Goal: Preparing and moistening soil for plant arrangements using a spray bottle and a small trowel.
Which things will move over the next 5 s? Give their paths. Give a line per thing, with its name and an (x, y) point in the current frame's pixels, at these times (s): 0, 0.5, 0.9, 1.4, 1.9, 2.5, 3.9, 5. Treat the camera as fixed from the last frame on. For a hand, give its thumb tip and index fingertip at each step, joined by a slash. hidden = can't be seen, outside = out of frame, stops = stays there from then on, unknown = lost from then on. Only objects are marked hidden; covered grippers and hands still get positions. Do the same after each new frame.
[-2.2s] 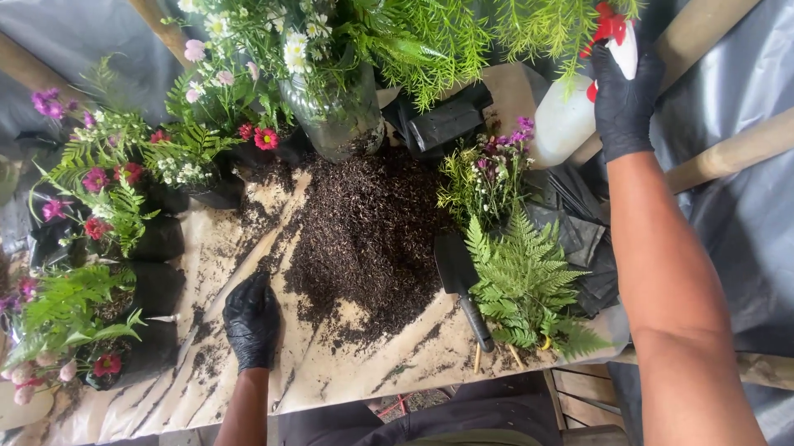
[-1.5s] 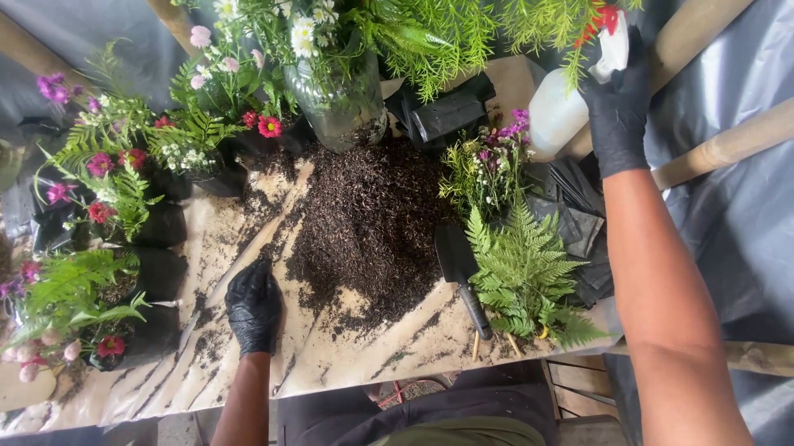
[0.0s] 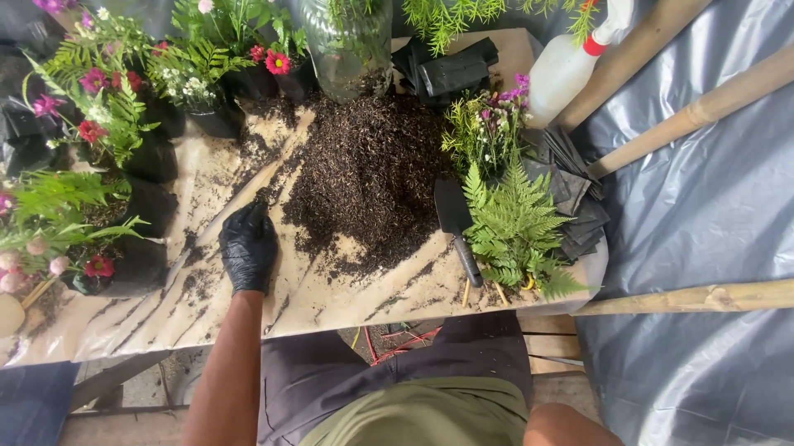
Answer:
small black garden trowel: (455, 224) (454, 224) (458, 222) (463, 212) (461, 270) (406, 228) (455, 242) (364, 178)
left hand: (270, 221)/(269, 207) (272, 222)/(270, 208) (273, 224)/(271, 209) (273, 223)/(271, 208) (272, 223)/(270, 207) (273, 224)/(271, 210) (300, 201)/(285, 186) (296, 172)/(289, 166)

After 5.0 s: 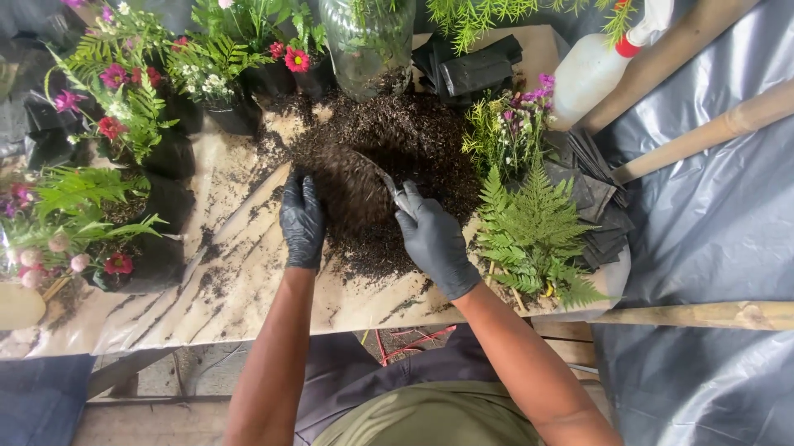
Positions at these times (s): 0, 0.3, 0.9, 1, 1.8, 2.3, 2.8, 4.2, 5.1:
small black garden trowel: (382, 180) (364, 220) (459, 245) (458, 243) (436, 207) (476, 258) (433, 229) (488, 236) (439, 214)
pile of dark potting soil: (383, 181) (384, 178) (389, 181) (391, 180) (386, 175) (388, 180) (386, 167) (385, 170) (393, 166)
left hand: (314, 172)/(306, 166) (302, 187)/(300, 179) (324, 156)/(304, 150) (335, 157)/(317, 152) (383, 178)/(356, 169) (354, 226)/(321, 209) (402, 202)/(365, 188) (322, 177)/(303, 163) (374, 173)/(358, 164)
right hand: (398, 215)/(407, 187) (388, 242)/(386, 207) (472, 279)/(482, 250) (473, 277)/(482, 249) (439, 233)/(444, 221) (493, 286)/(497, 266) (440, 244)/(442, 241) (507, 268)/(513, 246) (438, 216)/(443, 214)

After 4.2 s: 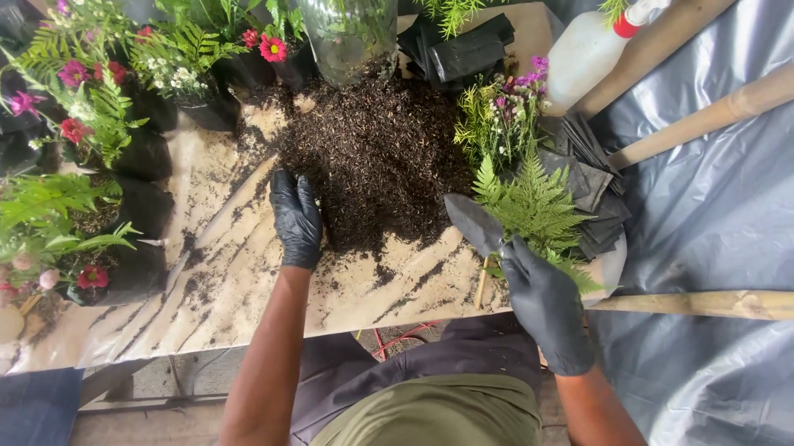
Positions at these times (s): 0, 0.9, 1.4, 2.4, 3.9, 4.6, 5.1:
small black garden trowel: (481, 230) (430, 208) (418, 152) (464, 225) (408, 246) (439, 220) (423, 193)
left hand: (306, 174)/(286, 159) (360, 169)/(343, 158) (321, 156)/(317, 149) (330, 186)/(314, 174) (334, 200)/(327, 184) (348, 193)/(330, 178) (341, 158)/(327, 145)
right hand: (502, 264)/(507, 240) (429, 211)/(434, 208) (447, 189)/(451, 152) (478, 256)/(485, 236) (439, 261)/(434, 239) (444, 247)/(448, 234) (435, 219)/(439, 193)

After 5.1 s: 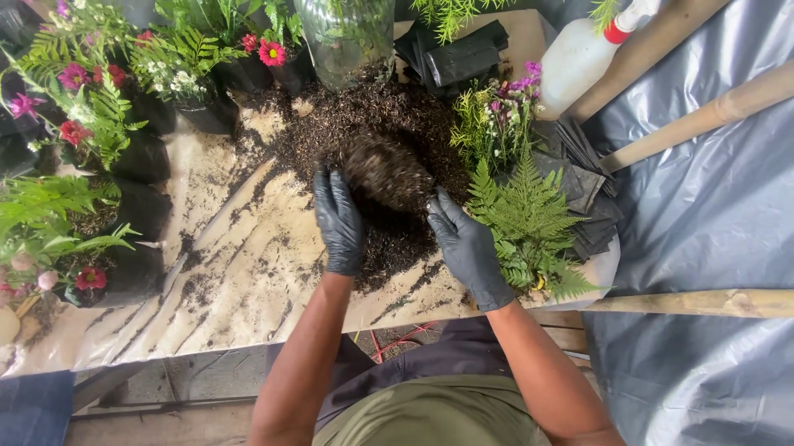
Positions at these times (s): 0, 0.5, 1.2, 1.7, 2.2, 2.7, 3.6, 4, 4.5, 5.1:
small black garden trowel: (419, 193) (397, 284) (454, 229) (420, 224) (404, 168) (444, 209) (396, 183) (405, 266) (397, 241) (435, 233)
left hand: (338, 158)/(325, 145) (295, 190)/(291, 180) (334, 195)/(326, 181) (351, 187)/(342, 180) (320, 163)/(313, 143) (316, 201)/(318, 189) (323, 177)/(341, 179) (302, 218)/(300, 203) (327, 206)/(319, 190) (340, 197)/(331, 182)
right hand: (431, 218)/(435, 193) (438, 291)/(425, 262) (468, 264)/(475, 244) (421, 229)/(425, 226) (436, 201)/(433, 176) (469, 243)/(469, 222) (417, 222)/(419, 192) (453, 275)/(436, 252) (429, 258)/(432, 240) (439, 258)/(447, 249)

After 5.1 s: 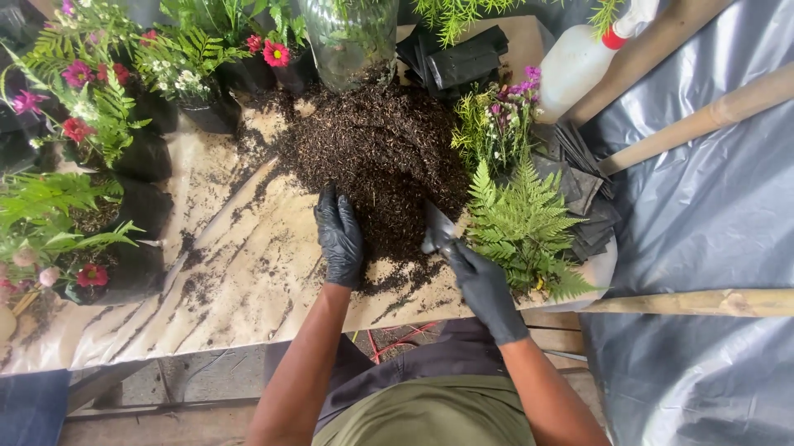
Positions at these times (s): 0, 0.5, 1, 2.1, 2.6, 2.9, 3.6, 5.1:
small black garden trowel: (438, 230) (410, 193) (389, 298) (424, 233) (441, 239) (425, 213) (406, 268) (436, 196)
left hand: (344, 194)/(335, 180) (334, 179)/(333, 163) (303, 229)/(304, 213) (354, 199)/(322, 180) (351, 197)/(335, 178) (354, 188)/(344, 172) (321, 210)/(314, 195) (324, 190)/(303, 172)
right hand: (442, 255)/(449, 247) (439, 229)/(441, 199) (428, 312)/(414, 285) (455, 267)/(454, 242) (451, 268)/(456, 254) (433, 231)/(434, 222) (452, 284)/(440, 260) (465, 225)/(461, 195)

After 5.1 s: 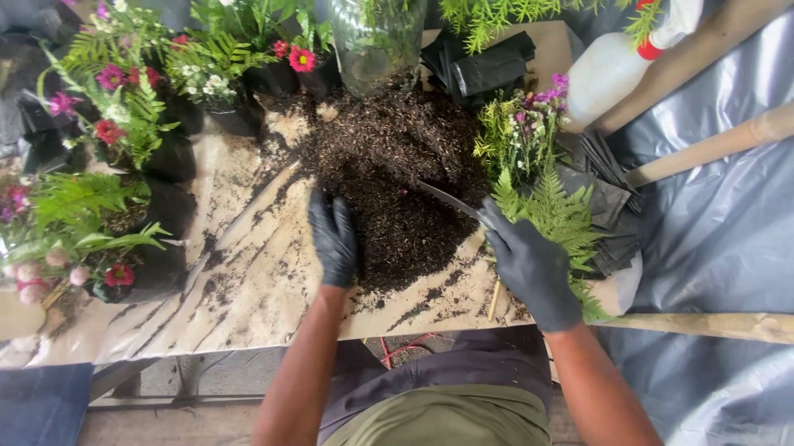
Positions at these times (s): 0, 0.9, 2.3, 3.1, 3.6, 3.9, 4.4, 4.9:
small black garden trowel: (458, 204) (444, 201) (400, 229) (462, 236) (471, 220) (490, 229) (448, 216) (437, 197)
left hand: (345, 194)/(324, 176) (375, 164)/(375, 162) (358, 249)/(329, 228) (361, 208)/(343, 187) (353, 182)/(326, 164) (349, 176)/(325, 162) (360, 178)/(353, 166) (361, 175)/(353, 165)
right hand: (487, 235)/(484, 204) (457, 223)/(457, 210) (433, 244)/(427, 220) (500, 277)/(499, 252) (486, 255)/(492, 228) (508, 270)/(518, 242) (447, 225)/(449, 221) (440, 217)/(448, 198)

